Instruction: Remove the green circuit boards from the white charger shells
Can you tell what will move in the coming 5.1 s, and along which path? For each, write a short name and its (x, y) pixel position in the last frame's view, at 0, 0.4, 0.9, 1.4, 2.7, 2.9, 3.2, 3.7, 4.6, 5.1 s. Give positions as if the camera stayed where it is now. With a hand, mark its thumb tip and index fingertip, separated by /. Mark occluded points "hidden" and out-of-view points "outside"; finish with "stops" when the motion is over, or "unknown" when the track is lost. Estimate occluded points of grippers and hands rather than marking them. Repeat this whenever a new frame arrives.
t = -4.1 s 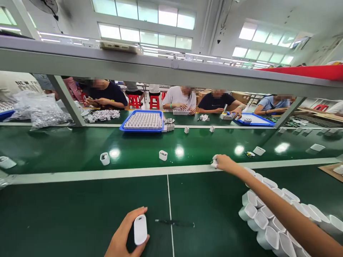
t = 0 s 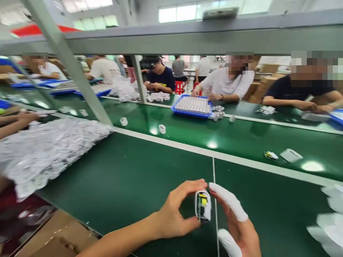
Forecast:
white charger shell: (203, 206) (205, 209) (208, 208) (201, 210) (200, 208) (198, 212) (195, 207) (197, 209) (182, 190) (190, 196)
green circuit board: (203, 206) (205, 211) (207, 205) (200, 211) (199, 209) (198, 213) (194, 208) (197, 210) (182, 192) (190, 197)
black tweezers: (221, 195) (221, 195) (221, 195) (221, 195) (221, 195) (221, 195) (221, 195) (221, 195) (220, 190) (209, 197)
left hand: (205, 221)/(205, 187) (204, 219)/(209, 193) (206, 215)/(211, 194) (203, 215)/(199, 199) (201, 214)/(196, 197) (205, 218)/(195, 200) (201, 209)/(191, 196) (204, 216)/(194, 198) (197, 193)/(188, 187) (199, 192)/(196, 190)

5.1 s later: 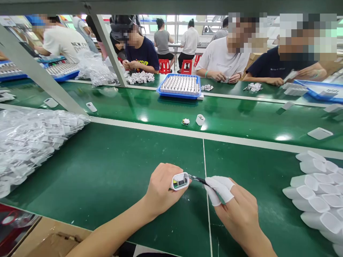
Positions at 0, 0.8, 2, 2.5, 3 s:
white charger shell: (180, 181) (181, 181) (177, 176) (185, 183) (188, 185)
green circuit board: (180, 183) (181, 182) (177, 177) (185, 183) (188, 185)
black tweezers: (199, 180) (200, 180) (212, 179) hidden hidden
left hand: (189, 176)/(186, 175) (190, 176)/(187, 175) (188, 177)/(183, 174) (191, 184)/(185, 177) (188, 187)/(187, 180)
right hand: (212, 184)/(204, 181) (212, 184)/(206, 181) (212, 179)/(204, 176) (191, 188)/(185, 178) (192, 188)/(187, 180)

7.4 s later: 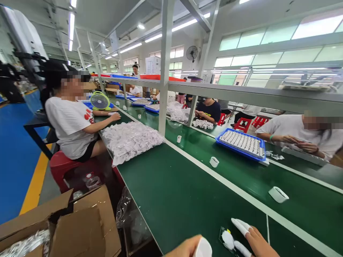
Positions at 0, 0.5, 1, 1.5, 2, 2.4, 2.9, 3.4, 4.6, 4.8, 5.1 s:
white charger shell: (203, 248) (242, 200) (246, 214) outside outside outside outside (270, 249) (266, 247) (267, 248) (268, 255)
green circuit board: (227, 239) (227, 240) (247, 240) outside outside outside outside (256, 249) (257, 248) (258, 251) (260, 256)
left hand: outside/(207, 253) (244, 211)/(238, 194) (238, 225)/(245, 204) outside/(270, 241) outside/(272, 243) outside/(271, 244) outside/(267, 242) (250, 251)/(265, 235) (249, 245)/(267, 234) (248, 244)/(268, 237) (250, 252)/(268, 241)
right hand: (243, 239)/(232, 232) (234, 252)/(225, 235) (242, 239)/(238, 225) outside outside outside outside/(268, 250) (257, 253)/(249, 229) (262, 252)/(246, 238) (264, 254)/(247, 238) (266, 255)/(254, 253)

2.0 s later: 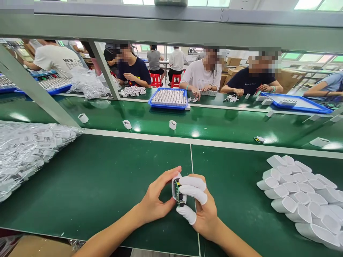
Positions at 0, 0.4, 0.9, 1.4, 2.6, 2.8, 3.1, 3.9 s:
white charger shell: (177, 187) (177, 188) (177, 187) (175, 180) (176, 178) (176, 179) (177, 182) (181, 185)
green circuit board: (180, 193) (179, 191) (177, 188) (177, 180) (179, 177) (179, 179) (181, 181) (182, 184)
left hand: (177, 194)/(179, 172) (176, 195)/(179, 173) (176, 193)/(179, 172) (174, 184)/(177, 169) (174, 180)/(179, 167) (173, 180)/(179, 168) (175, 184)/(180, 171) (175, 185)/(183, 175)
right hand: (180, 203)/(179, 191) (179, 202)/(179, 189) (175, 196)/(176, 180) (173, 186)/(171, 170) (180, 178)/(172, 177) (182, 179)/(172, 177) (183, 178)/(178, 182) (182, 180)/(177, 184)

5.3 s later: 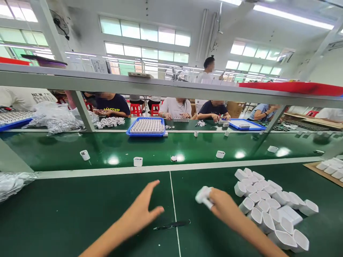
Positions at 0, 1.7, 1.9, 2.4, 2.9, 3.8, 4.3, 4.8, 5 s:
white charger shell: hidden hidden (133, 175) (157, 203) (159, 211) (157, 208) (159, 196) (155, 194) (155, 195)
green circuit board: (174, 158) hidden hidden (171, 214) (161, 212) (160, 204) (156, 195) (153, 193) (152, 194)
right hand: (206, 201)/(205, 211) (175, 204)/(171, 198) (172, 201)/(169, 198) (185, 231)/(178, 205) (169, 235)/(162, 212) (161, 225)/(158, 207) (151, 210)/(155, 172) (158, 206)/(157, 184) (157, 206)/(153, 186)

